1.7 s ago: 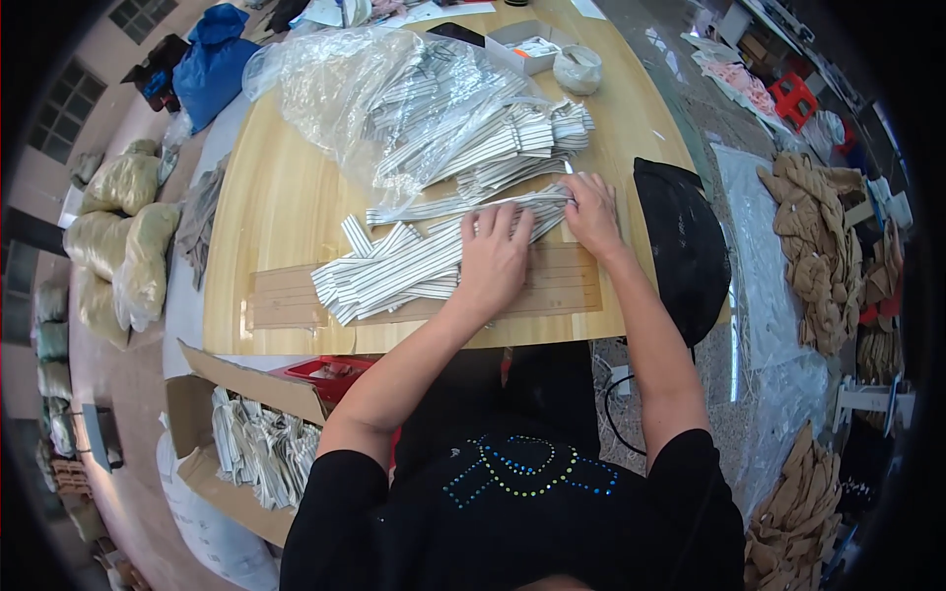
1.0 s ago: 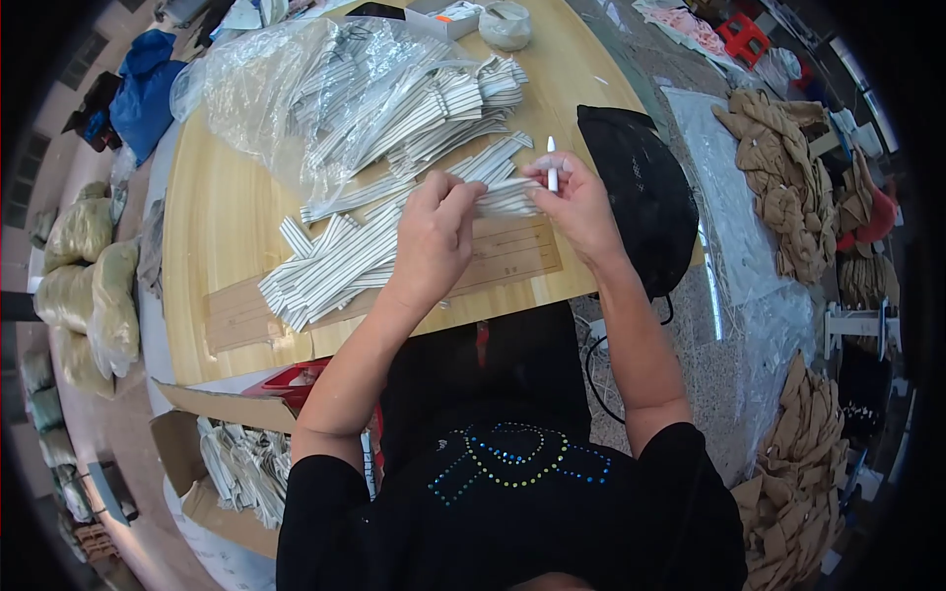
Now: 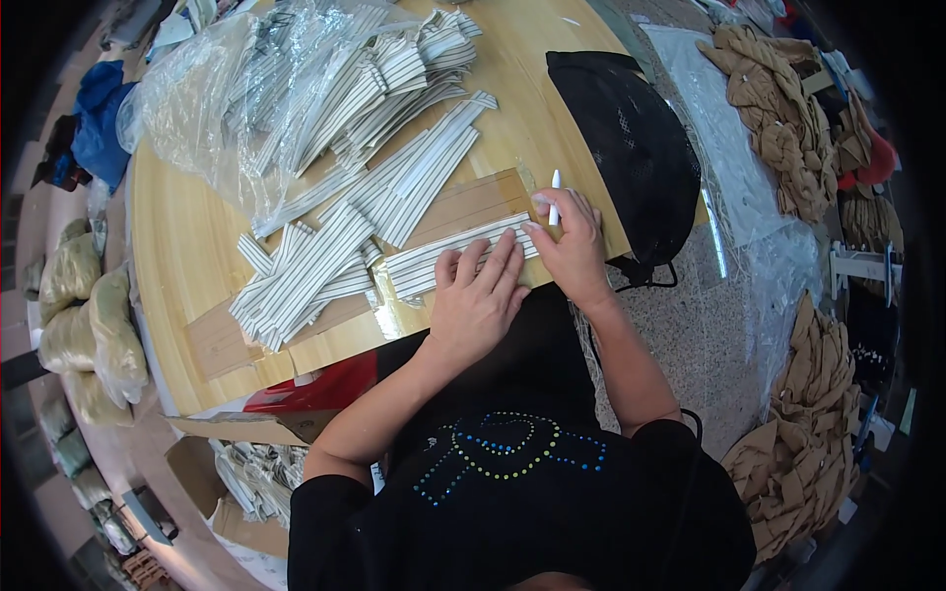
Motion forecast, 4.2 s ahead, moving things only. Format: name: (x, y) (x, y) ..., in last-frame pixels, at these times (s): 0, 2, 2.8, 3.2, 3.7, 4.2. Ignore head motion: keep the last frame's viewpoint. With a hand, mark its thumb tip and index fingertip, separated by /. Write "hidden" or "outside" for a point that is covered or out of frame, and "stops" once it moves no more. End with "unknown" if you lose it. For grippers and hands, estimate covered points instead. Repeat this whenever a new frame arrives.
white marking pen: (554, 198) (505, 220) (459, 247) (496, 137) (542, 137) (593, 178)
striped fabric strip: (461, 256) (467, 258) (471, 256) (457, 251) (328, 266) (290, 272)
striped fabric strip: (432, 152) (432, 152) (432, 152) (432, 152) (441, 163) (467, 227)
left hand: (520, 292)/(516, 248) (547, 302)/(540, 257) (546, 291)/(547, 249) (522, 279)/(524, 254) (350, 255)/(354, 243) (298, 260)/(306, 242)
right hand: (530, 225)/(538, 198) (495, 234)/(499, 225) (454, 255)/(452, 245) (477, 151)/(472, 140) (527, 157)/(519, 130) (554, 196)/(557, 165)

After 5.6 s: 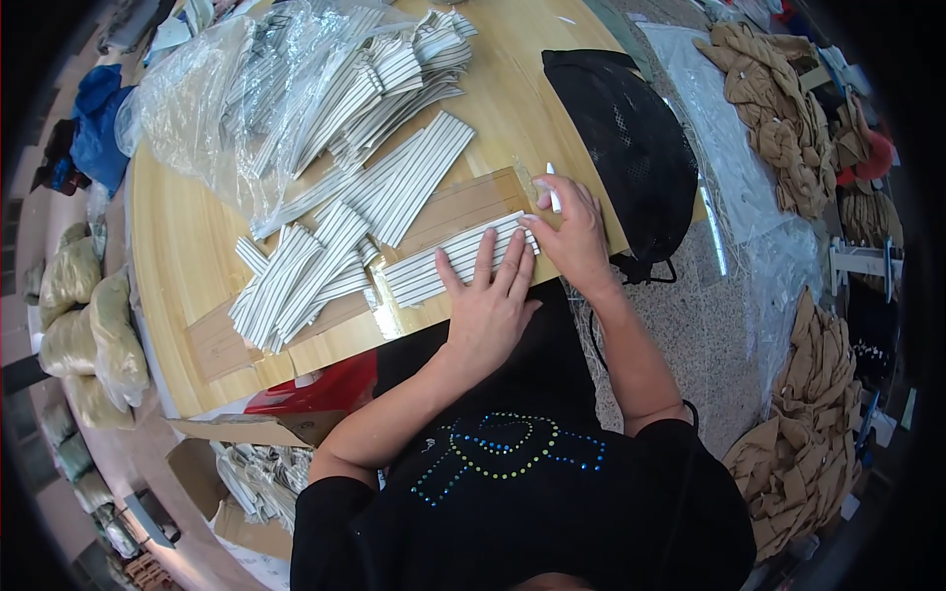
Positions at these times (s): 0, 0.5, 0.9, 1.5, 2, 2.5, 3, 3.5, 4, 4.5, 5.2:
white marking pen: (553, 188) (554, 185) (553, 217) (534, 214) (474, 237) (490, 138) (535, 110) (547, 197) (553, 197) (554, 192) (543, 219)
striped fabric strip: (458, 259) (461, 259) (460, 260) (463, 262) (460, 263) (451, 253) (307, 273) (300, 277) stops
striped fabric strip: (426, 177) (426, 177) (426, 177) (426, 177) (426, 177) (426, 177) (438, 177) (459, 264) stops
left hand: (530, 307)/(529, 250) (535, 309)/(534, 250) (536, 309)/(533, 248) (539, 307)/(541, 252) (538, 289)/(538, 245) (526, 274)/(528, 253) (341, 263)/(345, 247) (492, 280)/(501, 249) (496, 269)/(509, 246) (527, 288)/(523, 247) (536, 301)/(534, 249)
right hand: (529, 220)/(538, 182) (530, 218)/(539, 180) (541, 219)/(541, 207) (520, 226)/(524, 215) (465, 246)/(468, 234) (462, 158)/(462, 142) (502, 135)/(506, 105) (525, 217)/(531, 196) (530, 221)/(536, 195) (532, 216)/(537, 190) (533, 227)/(536, 214)

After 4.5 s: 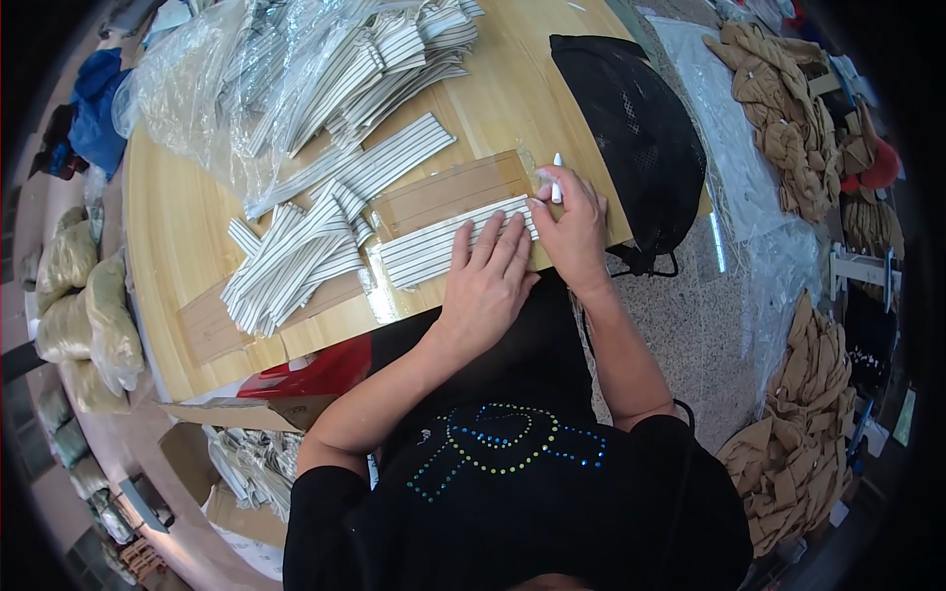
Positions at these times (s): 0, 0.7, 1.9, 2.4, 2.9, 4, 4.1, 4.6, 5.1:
white marking pen: (556, 177) (545, 205) (446, 211) (468, 101) (551, 185) (550, 181) stops
striped fabric strip: (455, 244) (458, 244) (459, 244) (338, 254) (299, 268) stops
striped fabric strip: (396, 157) (396, 157) (396, 157) (396, 154) (461, 230) (454, 243) stops
left hand: (525, 275)/(522, 232) (535, 288)/(534, 235) (536, 267)/(539, 226) (390, 264)/(393, 244) (455, 268)/(466, 239) (523, 271)/(528, 235) (524, 271)/(529, 235) (524, 271)/(526, 229) (522, 268)/(522, 227)
right hand: (533, 202)/(539, 175) (533, 213)/(538, 200) (448, 215)/(447, 205) (452, 122)/(452, 106) (530, 211)/(533, 193) (530, 203)/(535, 178) stops

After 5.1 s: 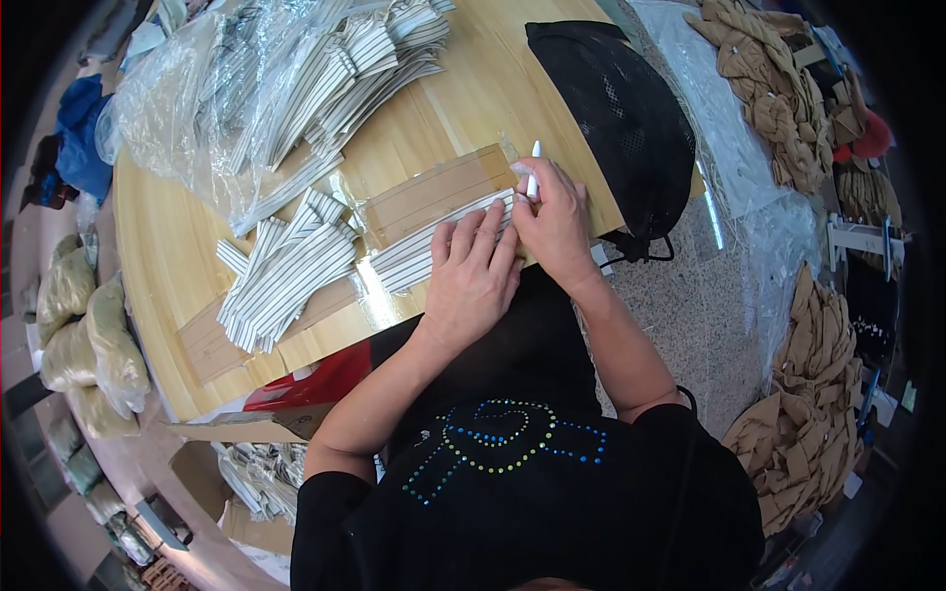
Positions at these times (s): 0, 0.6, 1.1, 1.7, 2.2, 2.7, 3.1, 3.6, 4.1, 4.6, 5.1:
white marking pen: (534, 170) (530, 174) (544, 181) (544, 191) (521, 196) (465, 215) (433, 214) (339, 157) (452, 163) (530, 227) (498, 166)
striped fabric strip: (443, 241) (441, 241) (449, 240) (451, 241) (449, 242) (453, 244) (444, 243) (307, 285) (282, 274) stops
striped fabric strip: (288, 192) (288, 192) (288, 192) (288, 192) (288, 192) (288, 192) (288, 192) (289, 192) (376, 183) (432, 223) (432, 238)
left hand: (516, 263)/(512, 222) (504, 265)/(506, 224) (516, 264)/(507, 220) (532, 274)/(526, 225) (532, 273)/(528, 230) (527, 265)/(528, 228) (525, 254)/(524, 214) (361, 279)/(362, 257) (317, 263)/(314, 244) (444, 231)/(463, 204) (429, 248)/(432, 199)
right hand: (520, 194)/(519, 165) (518, 200)/(516, 169) (528, 188)/(528, 167) (530, 197)/(529, 188) (507, 205)/(511, 195) (457, 228)/(460, 214) (428, 223)/(428, 209) (360, 174)/(327, 170) (451, 195)/(432, 169) (508, 255)/(507, 218) (472, 213)/(466, 169)

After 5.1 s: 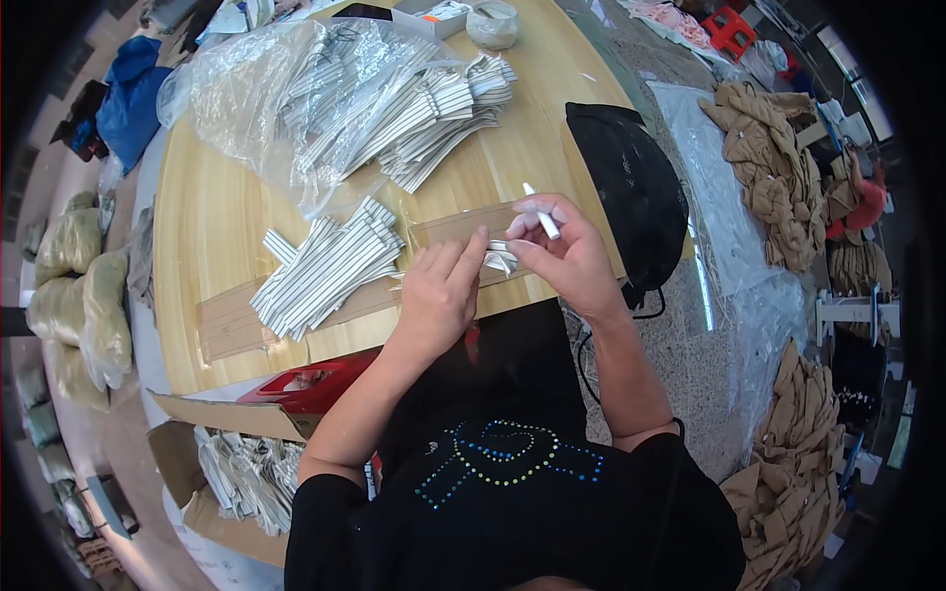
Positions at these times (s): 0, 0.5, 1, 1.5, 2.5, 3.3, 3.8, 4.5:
white marking pen: (541, 211) (527, 212) (556, 217) (568, 225) (562, 247) (556, 248) (517, 253) (478, 251)
striped fabric strip: (480, 259) (466, 265) (478, 272) (478, 275) (482, 277) (479, 278) (480, 280) (487, 275)
left hand: (471, 270)/(486, 228) (503, 318)/(508, 287) (531, 301)/(528, 259) (526, 303)/(527, 271) (541, 321)/(544, 276) (540, 321)/(544, 276) (541, 319)/(545, 283) (538, 304)/(540, 272)
right hand: (516, 244)/(517, 210) (519, 232)/(513, 211) (537, 247)/(541, 213) (540, 248)/(553, 216) (551, 249)/(551, 240) (548, 251)/(549, 242) (514, 257)/(518, 245) (477, 257)/(476, 246)

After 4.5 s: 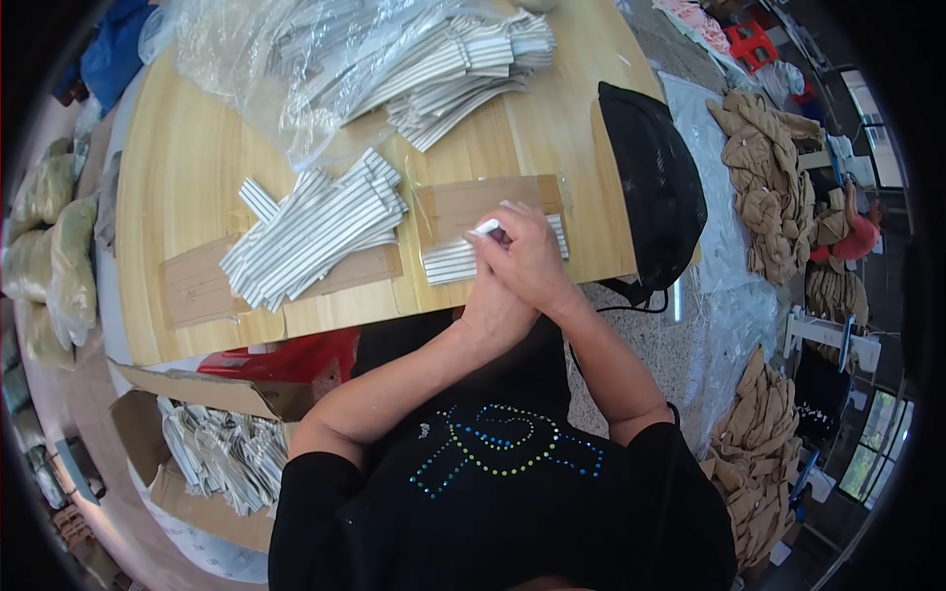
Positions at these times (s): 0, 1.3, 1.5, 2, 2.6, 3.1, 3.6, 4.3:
white marking pen: (485, 228) (541, 93) (575, 98) (526, 133) (578, 139) (663, 169) (571, 202) (582, 207)
striped fabric strip: (485, 251) (306, 232) stops
striped fabric strip: hidden hidden hidden hidden (510, 120) (563, 142) (484, 233) (487, 247)
bundle of striped fabric strips: (432, 65) (431, 120) (429, 118) (439, 126) (445, 127) (458, 139) (478, 136) (478, 136)
left hand: (537, 289)/(544, 256) (442, 156)/(458, 99) (453, 159)/(452, 99) (471, 170)/(476, 110) (498, 152)/(511, 114) (507, 136)/(526, 104) (532, 286)/(547, 247) (404, 215)/(429, 182)
right hand: (483, 235)/(483, 222) (516, 111)/(531, 80) (546, 117)/(560, 83) (530, 149)/(512, 128) (564, 155)/(559, 131) (627, 172)/(646, 145) (548, 226)/(560, 192) (552, 235)/(565, 196)

